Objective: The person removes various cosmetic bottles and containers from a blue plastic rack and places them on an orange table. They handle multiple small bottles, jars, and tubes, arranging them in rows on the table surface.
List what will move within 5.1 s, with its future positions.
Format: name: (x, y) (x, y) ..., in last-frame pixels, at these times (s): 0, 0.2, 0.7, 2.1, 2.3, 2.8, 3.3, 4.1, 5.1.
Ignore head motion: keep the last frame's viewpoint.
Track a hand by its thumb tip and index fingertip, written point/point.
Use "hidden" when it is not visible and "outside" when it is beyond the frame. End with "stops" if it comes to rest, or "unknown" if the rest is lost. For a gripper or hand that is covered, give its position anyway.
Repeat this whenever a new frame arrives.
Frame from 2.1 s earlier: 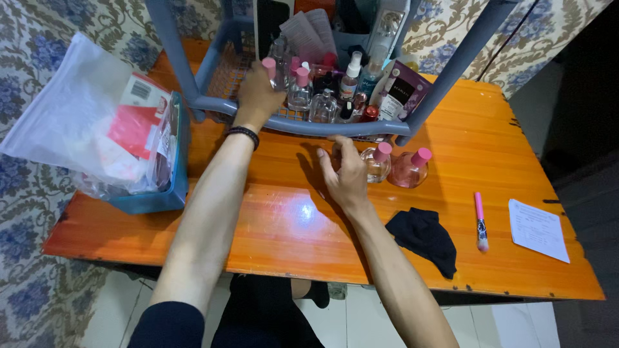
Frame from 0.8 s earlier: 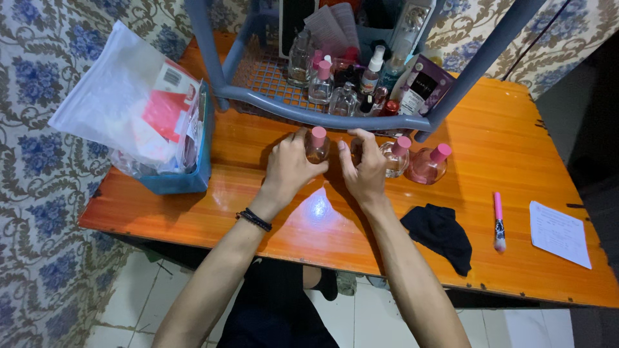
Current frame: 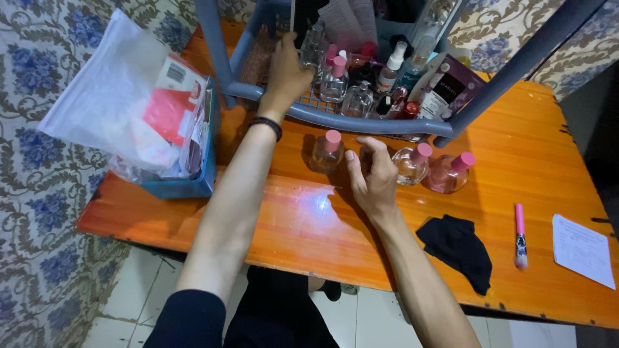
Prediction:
square glass perfume bottle with silver cap: (311, 54) (313, 47) (313, 54) (287, 133) (287, 130) (287, 128) stops
square glass perfume bottle with white nozzle: (316, 49) (316, 49) (316, 49) (316, 49) (316, 49) (316, 49) (316, 49) (315, 42) (298, 18)
left hand: (309, 70)/(294, 34) (316, 70)/(302, 31) (316, 72)/(301, 47) (291, 142)/(283, 106) (290, 143)/(284, 106) (290, 138)/(280, 102) (282, 76)/(280, 41) (317, 60)/(310, 23) (312, 37)/outside

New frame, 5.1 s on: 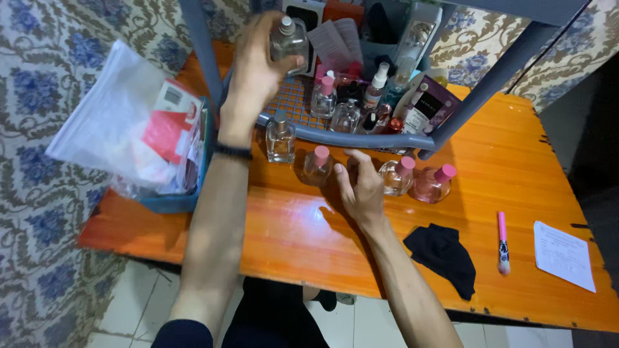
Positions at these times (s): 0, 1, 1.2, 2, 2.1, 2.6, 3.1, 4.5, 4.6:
clear perfume bottle with salmon-pink cap: (317, 166) (317, 166) (315, 169) (318, 169) (319, 169) (328, 166) (329, 164) stops
square glass perfume bottle with white nozzle: (288, 44) (264, 165) (265, 165) (269, 164) stops
slim pink spray vial: (320, 74) (320, 74) (320, 74) (320, 74) (320, 74) (320, 74) (320, 74) (314, 69) (302, 68)
left hand: (302, 59)/(284, 19) (274, 179)/(265, 143) (276, 180)/(266, 146) (279, 178)/(265, 139) (278, 179)/(259, 135) (289, 205)/(286, 182) (289, 164)/(297, 150) (317, 114)/(323, 91) (317, 115)/(322, 90)
right hand: (338, 164)/(349, 151) (329, 169)/(343, 151) (318, 177)/(337, 148) (307, 189)/(328, 154) (308, 189)/(328, 154) (322, 181)/(331, 164) (321, 182)/(338, 153) (350, 161)/(358, 142) (350, 161)/(357, 141)

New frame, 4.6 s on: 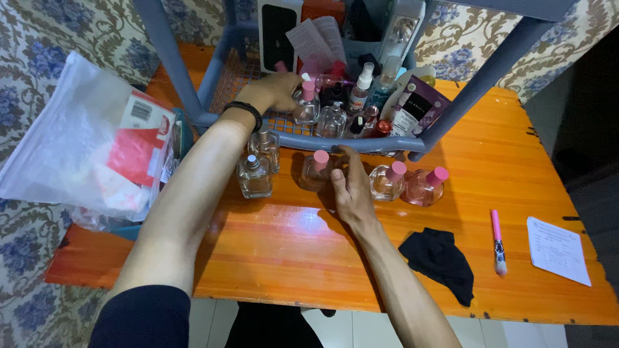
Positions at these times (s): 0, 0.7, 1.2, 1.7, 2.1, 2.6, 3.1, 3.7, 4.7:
clear perfume bottle with light pink cap: (307, 104) (300, 107) (300, 75) (309, 190) (310, 210) (310, 208) (311, 204) stops
slim pink spray vial: (280, 71) hidden hidden (233, 102) (233, 102) (233, 102) (233, 102) (233, 102) hidden
left hand: (299, 118)/(303, 92) (296, 118)/(296, 92) (297, 90)/(288, 69) (306, 207)/(303, 165) (304, 223)/(308, 186) (304, 223)/(309, 186) (310, 223)/(309, 186) (306, 219)/(306, 179) (240, 85)/(240, 81)
right hand: (336, 169)/(343, 145) (334, 167)/(341, 146) (344, 164)/(344, 143) (362, 180)/(355, 148) (358, 179)/(352, 149) (358, 179)/(351, 148) (355, 177)/(350, 147) (354, 178)/(350, 148) (350, 173)/(346, 147)

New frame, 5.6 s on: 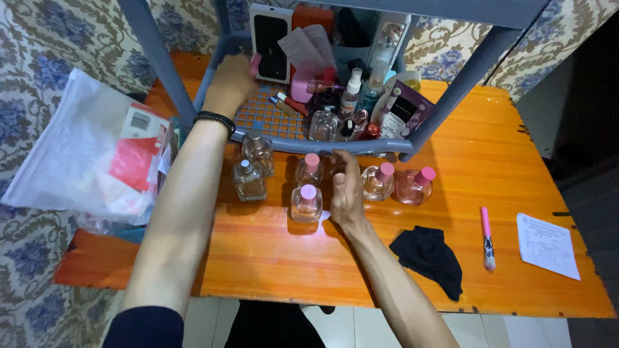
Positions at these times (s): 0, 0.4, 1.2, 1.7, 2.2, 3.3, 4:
slim pink spray vial: (254, 66) (295, 106) (462, 200) (458, 206) (458, 211) stops
round clear perfume bottle with pink cap: (378, 182) (378, 182) (378, 182) (378, 182) (376, 182) (345, 178) (347, 178)
left hand: (253, 85)/(248, 71) (286, 129)/(285, 110) (373, 251)/(376, 237) (347, 257)/(349, 246) (313, 243)/(302, 242) stops
right hand: (339, 176)/(338, 150) (333, 177)/(345, 158) (443, 213)/(458, 208) (437, 223)/(466, 201) (381, 197)/(386, 162) (350, 191)/(344, 160) (326, 151)/(314, 133)

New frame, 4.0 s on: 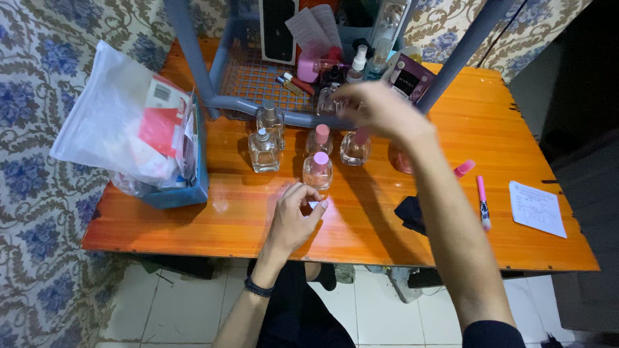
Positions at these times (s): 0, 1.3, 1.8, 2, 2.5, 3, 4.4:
slim pink spray vial: (461, 171) (461, 171) (461, 171) (459, 175) (423, 144) stops
round pink-tinted perfume bottle: (402, 158) (393, 150) (389, 146) stops
left hand: (325, 203)/(316, 201) (325, 204)/(316, 202) (325, 204)/(317, 201) (327, 205)/(318, 201) (326, 206)/(317, 203) (328, 205)/(319, 203) (303, 176)/(297, 174)
right hand: (341, 115)/(330, 98) (401, 161)/(395, 137) (448, 156)/(466, 120) (457, 182)/(469, 154) (423, 146)/(427, 130) (417, 146)/(429, 123) (332, 111)/(339, 96)

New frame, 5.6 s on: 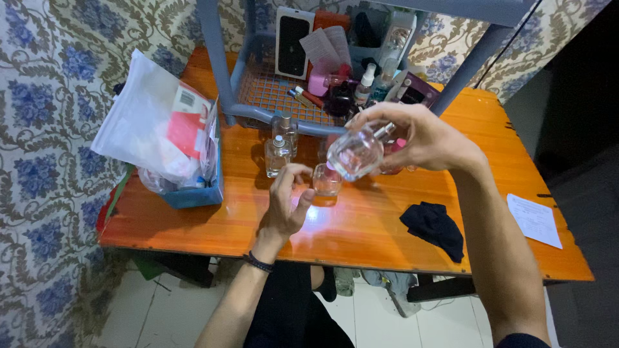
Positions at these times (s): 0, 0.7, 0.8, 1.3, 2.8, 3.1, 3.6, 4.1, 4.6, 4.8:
round clear perfume bottle with silver nozzle: (357, 154) (345, 192) (351, 196) (362, 204) (443, 189) (454, 174) (442, 169) (439, 167) (437, 162) (437, 162)
left hand: (315, 192)/(310, 171) (358, 212)/(322, 181) (354, 211)/(325, 188) (357, 218)/(334, 209) (369, 228)/(368, 212) (367, 228)/(367, 208) (370, 233)/(369, 213) (369, 232)/(368, 214) (337, 199)/(333, 193) (305, 167)/(297, 159)
right hand: (373, 174)/(351, 128) (359, 233)/(345, 157) (351, 230)/(344, 161) (358, 242)/(351, 169) (425, 213)/(435, 170) (434, 187)/(450, 161) (424, 182)/(438, 158) (430, 181)/(445, 147) (409, 133)/(411, 114) (359, 108)/(355, 88)

